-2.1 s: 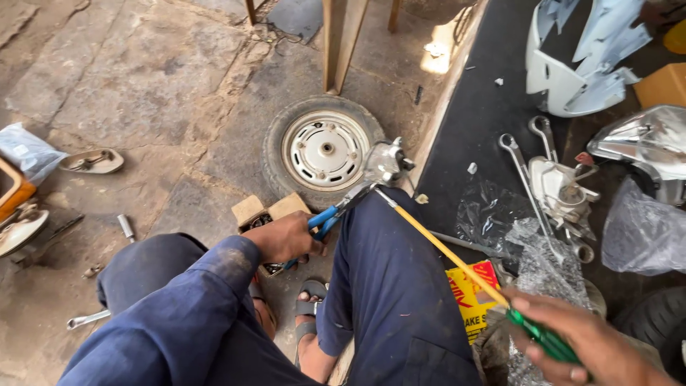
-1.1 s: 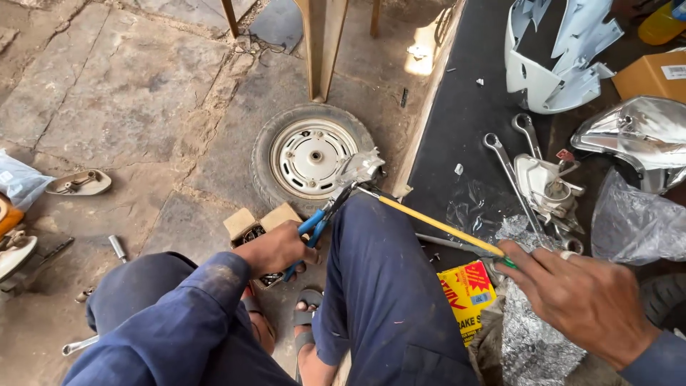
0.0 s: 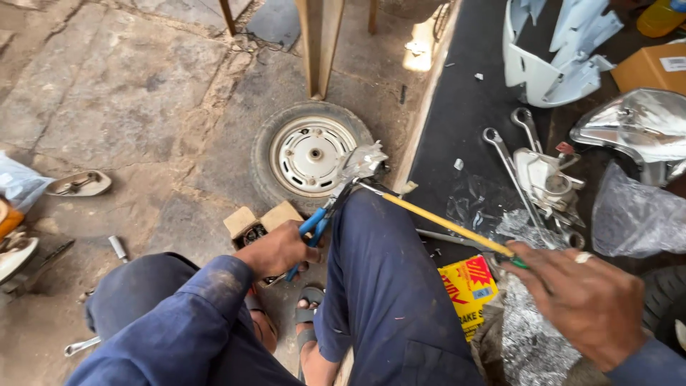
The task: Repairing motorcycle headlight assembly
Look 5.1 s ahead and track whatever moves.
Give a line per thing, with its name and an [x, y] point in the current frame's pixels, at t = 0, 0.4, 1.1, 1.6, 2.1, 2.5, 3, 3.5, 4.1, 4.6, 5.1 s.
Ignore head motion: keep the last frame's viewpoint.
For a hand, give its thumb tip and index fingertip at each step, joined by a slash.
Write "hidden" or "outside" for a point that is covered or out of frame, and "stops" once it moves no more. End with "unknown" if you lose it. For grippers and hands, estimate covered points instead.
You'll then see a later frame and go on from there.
long yellow screwdriver with green handle: [472, 236] [470, 245] [481, 258] [467, 251] [465, 258] [467, 256] [469, 260] [473, 271] [480, 282] [496, 285] [496, 285]
blue-handled pliers: [316, 221] [318, 222] [325, 226] [320, 219] [324, 220] [322, 220] [323, 226] [325, 230] [333, 234] [342, 237] [345, 238]
clear indicator lamp with black tape: [363, 162] [368, 162] [379, 163] [372, 156] [381, 158] [376, 156] [377, 161] [385, 165] [398, 169] stops
left hand: [321, 257]/[316, 252] [323, 262]/[319, 252] [327, 261]/[320, 250] [324, 254]/[319, 245] [328, 257]/[320, 249] [327, 256]/[318, 248] [330, 261]/[322, 252] [328, 265]/[321, 253] [334, 266]/[330, 251] [344, 268]/[339, 254] [345, 270]/[339, 256]
right hand: [509, 279]/[517, 246] [514, 287]/[516, 289] [530, 308]/[547, 293] [509, 299]/[524, 296] [513, 302]/[511, 304] [525, 299]/[514, 290] [515, 298]/[525, 292] [512, 315]/[524, 306] [512, 338]/[520, 331] [420, 223]/[412, 228] [394, 200]/[384, 212]

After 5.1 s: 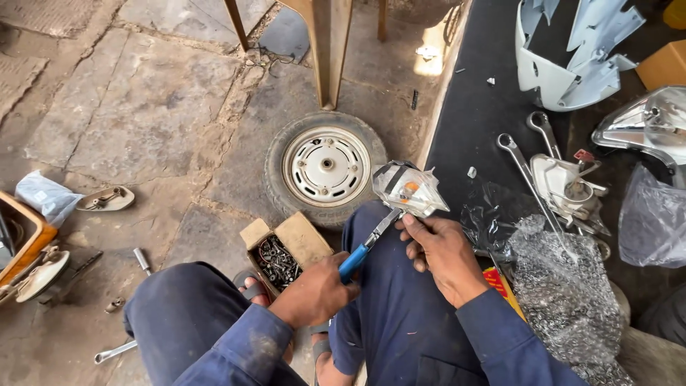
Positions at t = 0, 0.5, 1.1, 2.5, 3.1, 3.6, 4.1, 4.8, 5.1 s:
blue-handled pliers: [358, 255] [358, 259] [358, 259] [441, 167] [463, 191] [466, 201] stops
clear indicator lamp with black tape: [408, 190] [410, 192] [411, 195] [498, 145] [495, 138] stops
white and pale blue headlight fairing: [568, 58] [568, 58] [568, 58] [568, 58] [568, 58] [585, 33] [583, 52] [231, 305] [260, 308]
left hand: [358, 289]/[352, 274] [358, 292]/[351, 275] [357, 294]/[351, 279] [441, 197]/[437, 192] [452, 200]/[444, 182] [411, 285]/[414, 284] [372, 243]/[375, 232] [371, 319]/[370, 275] [376, 326]/[349, 267]
right hand: [407, 218]/[397, 229] [410, 220]/[402, 227] [410, 225]/[404, 228] [501, 170]/[513, 174] [626, 189]/[612, 193] [579, 85]/[582, 98] [593, 147]/[580, 159] [405, 271]/[416, 265] [401, 236]/[404, 197]

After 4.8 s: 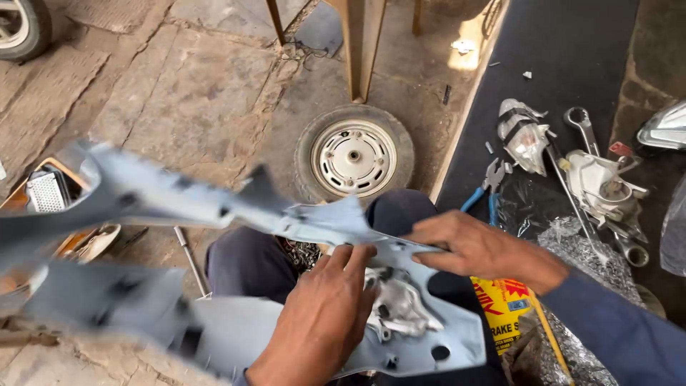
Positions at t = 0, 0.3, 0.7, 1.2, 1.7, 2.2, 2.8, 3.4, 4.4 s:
white and pale blue headlight fairing: [252, 268] [277, 275] [287, 266] [282, 270] stops
left hand: [376, 293]/[377, 253] [384, 304]/[362, 247] [386, 266]/[334, 237] [383, 258]/[334, 233] [384, 261]/[348, 240] [381, 262]/[346, 241] [383, 263]/[345, 243] [391, 270]/[350, 240] [390, 268]/[351, 250]
right hand: [418, 256]/[430, 252] [413, 221]/[420, 185] [496, 291]/[476, 278] [434, 286]/[429, 276] [415, 276]/[407, 265] [410, 270]/[394, 262] [408, 272]/[399, 261] [404, 273]/[402, 259] [402, 269]/[400, 256]

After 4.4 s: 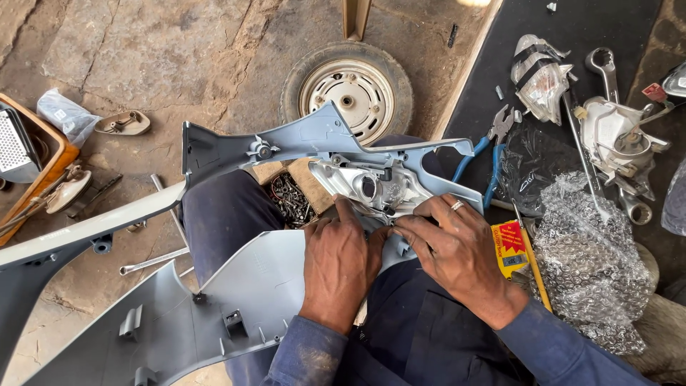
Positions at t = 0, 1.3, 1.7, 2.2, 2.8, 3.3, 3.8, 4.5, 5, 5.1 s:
long yellow screwdriver with green handle: [537, 274] [553, 310] [567, 303] [515, 300] [540, 303] [572, 243] [569, 224] [569, 225] [563, 247] [563, 230]
white and pale blue headlight fairing: [263, 234] [256, 231] [249, 233] [250, 234] stops
left hand: [389, 231]/[345, 210] [387, 215]/[332, 185] [392, 216]/[330, 188] [392, 216]/[326, 184] [387, 215]/[331, 185] [383, 207]/[325, 182] [383, 205]/[327, 182] [382, 207]/[308, 175] stops
right hand: [403, 233]/[402, 218] outside/[592, 365] [630, 384]/[622, 349] outside/[580, 363] [635, 363]/[615, 338] [657, 286]/[660, 249] [653, 263]/[678, 253] [664, 258]/[680, 242] [643, 300]/[652, 262] [655, 280]/[659, 239]

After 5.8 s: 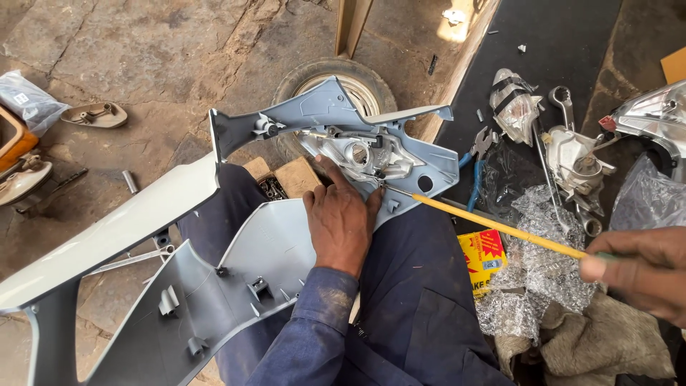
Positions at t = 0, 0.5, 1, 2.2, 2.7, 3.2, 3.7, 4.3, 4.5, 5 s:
long yellow screwdriver with green handle: [531, 238] [532, 230] [529, 224] [520, 237] [525, 234] [519, 241] [511, 227] [512, 227] [514, 238] [512, 232]
right hand: [588, 272]/[594, 252] [584, 277]/[597, 247] [594, 271]/[592, 236] [588, 273]/[591, 250] [587, 260]/[589, 253] [576, 289]/[581, 261] [595, 272]/[569, 238] [584, 247]/[594, 261] [581, 265]/[575, 266] [582, 262]/[568, 251]

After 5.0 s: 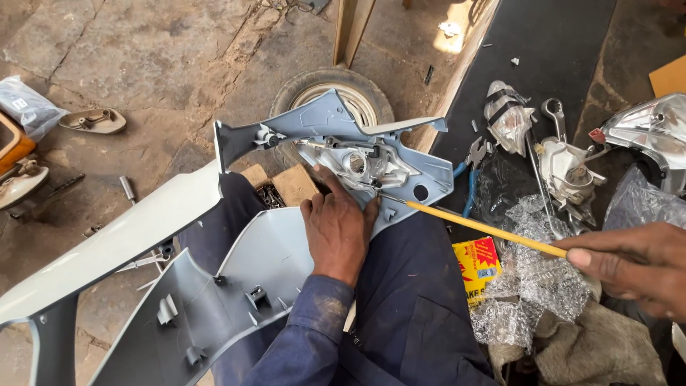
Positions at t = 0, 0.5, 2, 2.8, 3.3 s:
long yellow screwdriver with green handle: [509, 237] [512, 229] [502, 199] [512, 206] [506, 209]
white and pale blue headlight fairing: [264, 220] [267, 214] [278, 212] [276, 207] [274, 208]
left hand: [379, 199]/[316, 167] [380, 199]/[318, 166] [368, 120]/[341, 146] [370, 124]/[337, 157] [370, 126]/[339, 167]
right hand: [578, 266]/[564, 256] [579, 260]/[560, 240] [602, 244]/[549, 220] [573, 231]/[572, 224] [567, 245]/[542, 214]

